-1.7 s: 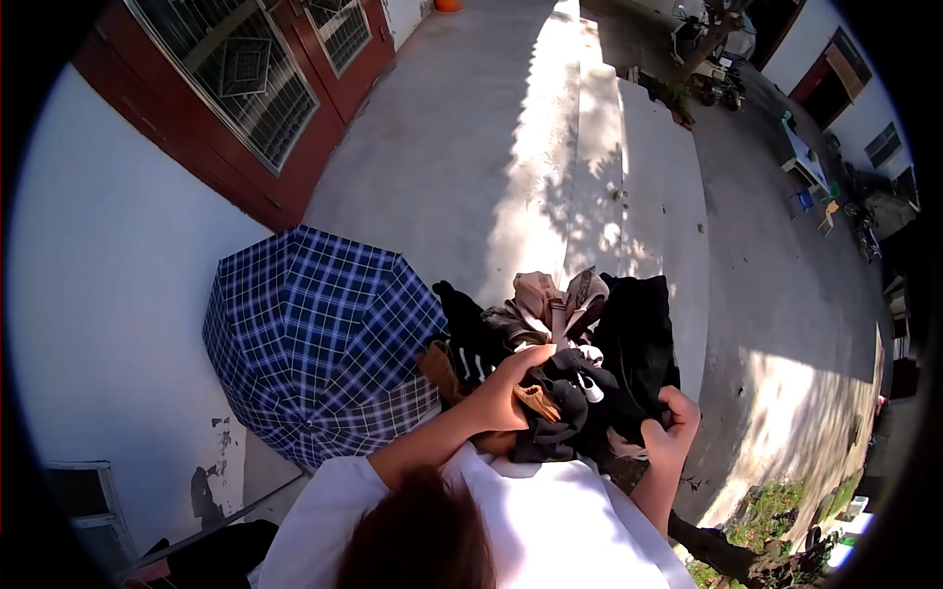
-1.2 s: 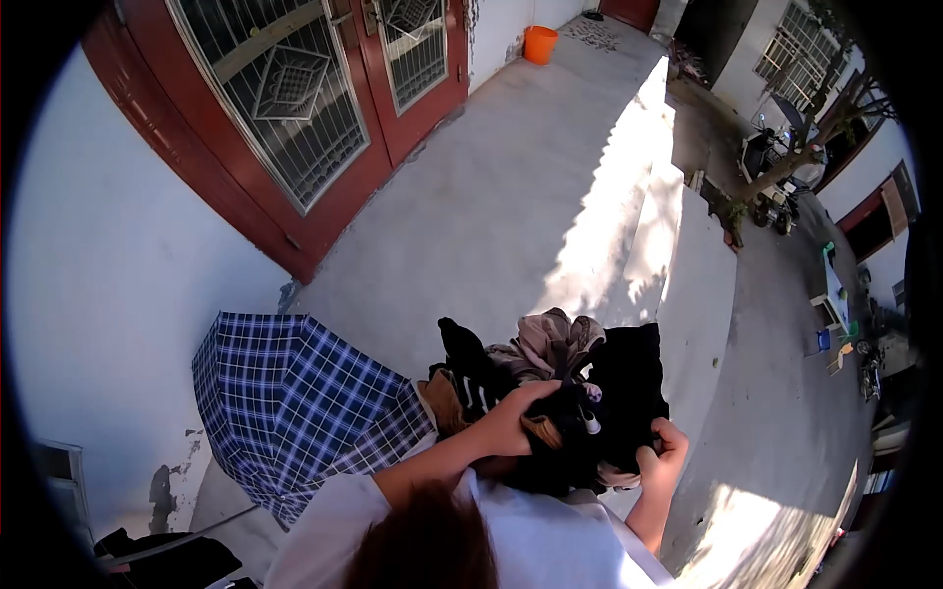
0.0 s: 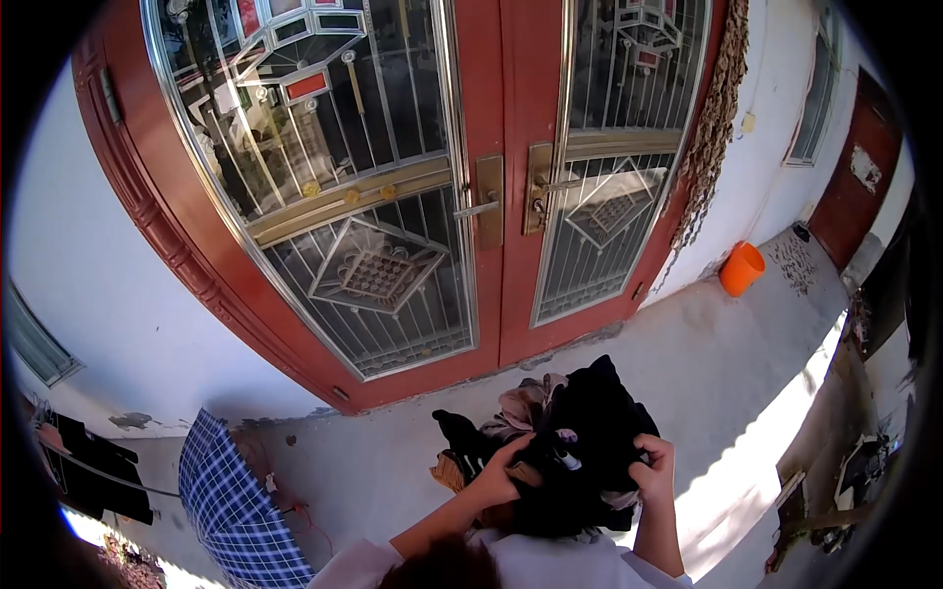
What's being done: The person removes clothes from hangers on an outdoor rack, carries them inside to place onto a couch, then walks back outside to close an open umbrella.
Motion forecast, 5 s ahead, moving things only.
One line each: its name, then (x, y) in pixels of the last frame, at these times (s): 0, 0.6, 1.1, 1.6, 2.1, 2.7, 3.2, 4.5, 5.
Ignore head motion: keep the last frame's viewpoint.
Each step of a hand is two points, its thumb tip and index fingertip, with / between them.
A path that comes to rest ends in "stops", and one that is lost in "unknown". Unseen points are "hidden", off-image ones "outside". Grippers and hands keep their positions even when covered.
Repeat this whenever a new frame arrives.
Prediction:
bundle of clothes: (557, 445) (570, 256) (553, 200) (549, 211) (555, 237) (529, 304) (483, 365) (466, 389) (466, 399)
red door with glass panel: (607, 177) (607, 177) (607, 177) (554, 158) (557, 178) (743, 225) stops
left hand: (551, 484)/(553, 436) (560, 304)/(546, 264) (554, 248)/(527, 231) (557, 266)/(521, 260) (550, 306)/(515, 303) (505, 369)/(475, 361) (439, 432)/(414, 419) (452, 435)/(425, 411) (459, 435)/(429, 411)
right hand: (633, 465)/(632, 455) (646, 241)/(635, 231) (570, 162)/(560, 159) (580, 165)/(565, 183) (592, 190)/(585, 193) (592, 268)/(583, 281) (553, 324)/(536, 331) (553, 356)/(539, 353) (548, 353)/(535, 352)

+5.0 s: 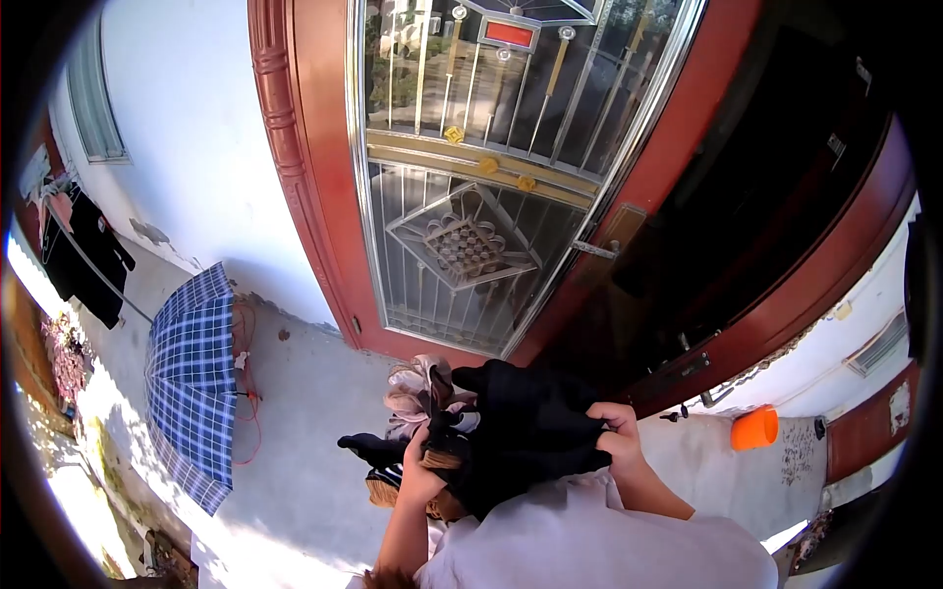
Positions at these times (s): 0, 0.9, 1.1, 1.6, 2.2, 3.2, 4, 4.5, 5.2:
bundle of clothes: (494, 434) (568, 418) (578, 406) (631, 357) (638, 313) (579, 181) (531, 135) (483, 118) (434, 101)
left hand: (463, 459)/(449, 421) (613, 400)/(614, 368) (636, 374)/(635, 351) (693, 315)/(692, 300) (688, 253)/(685, 242) (611, 127)/(604, 120) (544, 86)/(536, 82) (497, 68)/(486, 67) (437, 56)/(427, 56)
right hand: (596, 441)/(584, 433) (692, 416)/(688, 408) (699, 397)/(697, 388) (735, 335)/(732, 331) (715, 275)/(712, 270) (637, 133)/(631, 131) (567, 86)/(560, 85) (517, 68)/(513, 68) (453, 49)/(447, 51)

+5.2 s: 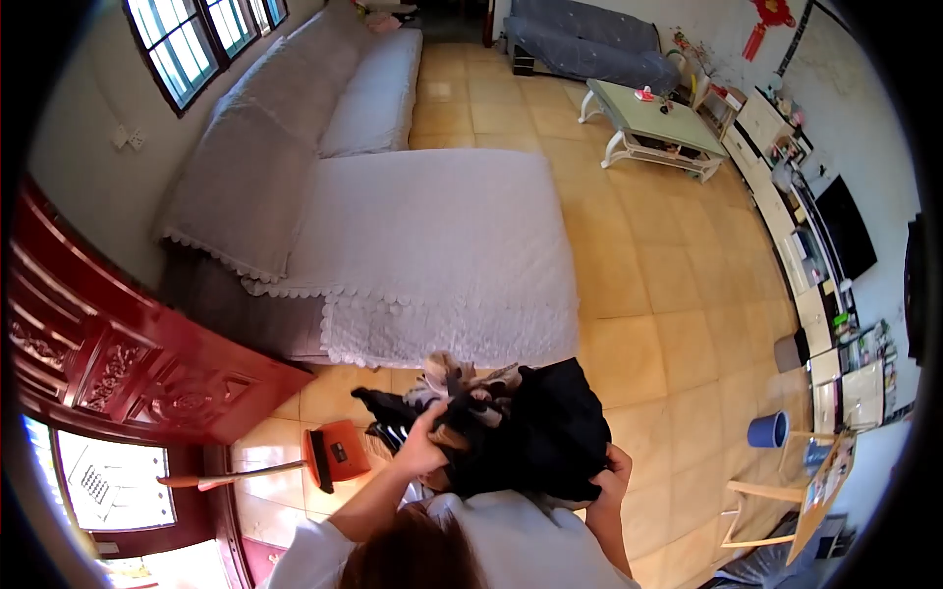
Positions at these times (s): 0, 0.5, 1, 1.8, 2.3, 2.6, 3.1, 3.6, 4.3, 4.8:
bundle of clothes: (501, 427) (529, 303) (497, 258) (455, 257) (455, 257) (455, 257) hidden hidden hidden hidden
left hand: (470, 446)/(467, 403) (476, 167)/(464, 160) (422, 314)/(433, 322) (407, 409)/(418, 419) outside outside outside outside unknown
right hand: (595, 475)/(589, 448) (657, 338)/(661, 301) (582, 178)/(586, 188) (397, 336)/(411, 347) (323, 578)/(342, 575) (260, 573)/(274, 575) outside outside unknown

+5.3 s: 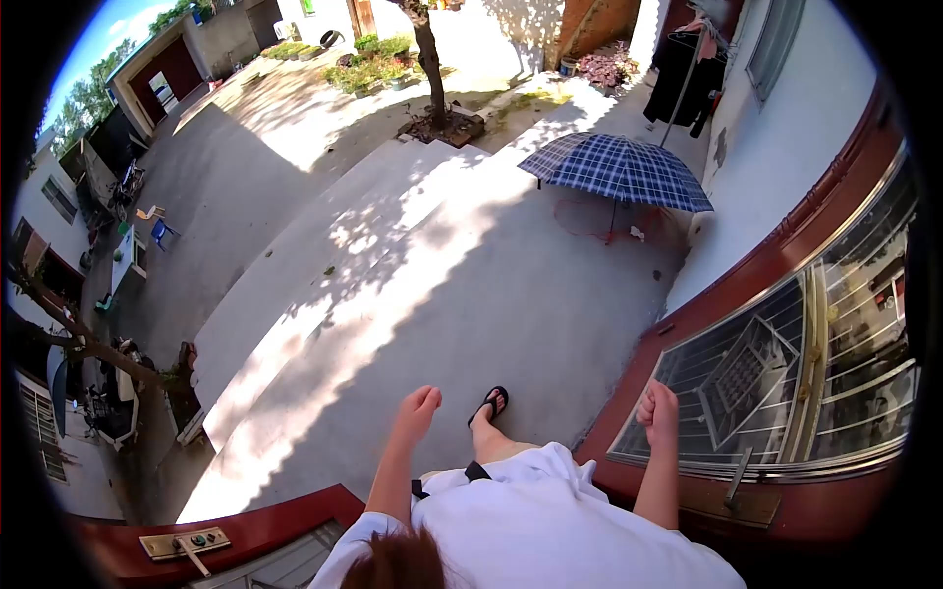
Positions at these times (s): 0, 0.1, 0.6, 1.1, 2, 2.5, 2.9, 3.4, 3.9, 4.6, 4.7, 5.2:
blue plaid umbrella: (616, 169) (616, 169) (616, 169) (616, 169) (616, 68) (581, 37) (581, 32) (573, 18) (573, 25) (592, 49) (593, 48) (595, 79)
left hand: (435, 391)/(435, 406) (430, 356)/(429, 371) (470, 221)/(469, 232) (554, 142)/(549, 148) (591, 141)/(584, 149) (581, 172)/(560, 172) (551, 106)/(568, 117) (561, 65)/(563, 66) (554, 51)/(556, 55) (560, 78)/(558, 83) (555, 78)/(552, 85) (578, 82)/(572, 88)
right hand: (654, 379)/(658, 399) (646, 336)/(649, 356) (625, 178)/(625, 190) (667, 177)/(661, 180) (631, 46)/(628, 46) outside outside outside (589, 50)/(587, 63) (596, 64)/(595, 69) (598, 65)/(596, 69) (595, 98)/(593, 102)

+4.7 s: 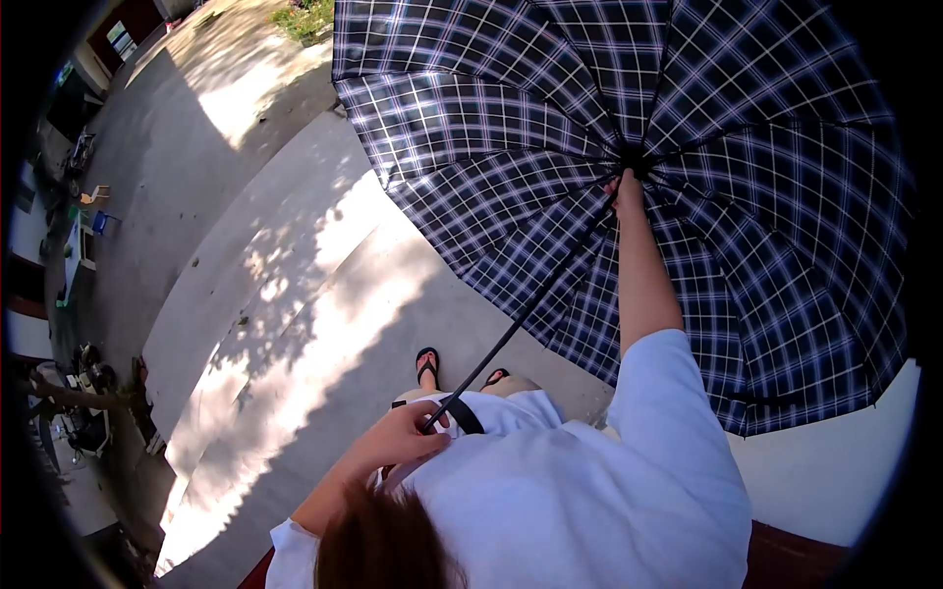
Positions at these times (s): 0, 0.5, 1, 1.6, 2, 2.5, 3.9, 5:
blue plaid umbrella: (631, 165) (599, 235) (561, 320) (578, 328) (577, 344) (543, 326) (605, 387) (620, 381)
left hand: (448, 439)/(444, 427) (507, 431)/(501, 399) (471, 461)/(479, 436) (500, 459)/(510, 439) (497, 444)/(511, 428) (540, 394)/(550, 379) (607, 356)/(610, 350) (660, 274)/(650, 278)
right hand: (625, 167)/(617, 179) (587, 257)/(578, 269) (579, 304)/(572, 313) (592, 325)/(580, 338) (590, 343)/(575, 351) (562, 339)/(547, 346) (630, 409)/(628, 410) (816, 393)/(812, 401)

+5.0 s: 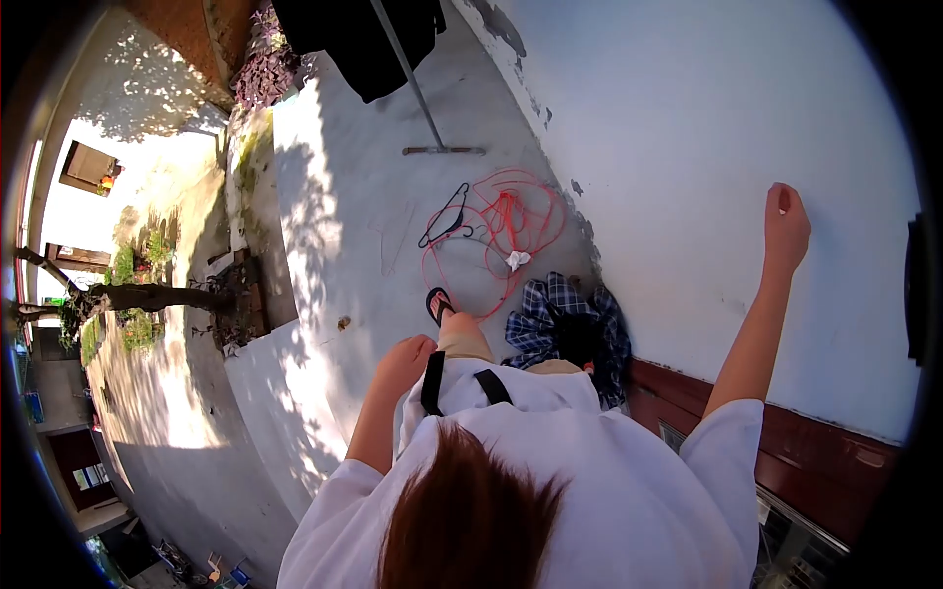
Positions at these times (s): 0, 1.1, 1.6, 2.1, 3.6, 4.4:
left hand: (429, 344)/(431, 348) (369, 250)/(375, 262) (404, 193)/(416, 211) (421, 232)/(431, 249) (218, 267)/(231, 270) (186, 124)/(189, 125)
right hand: (776, 186)/(780, 190) (794, 177)/(791, 214) (792, 171)/(788, 212) (793, 172)/(787, 212) (301, 92)/(312, 95) (233, 13)/(238, 19)

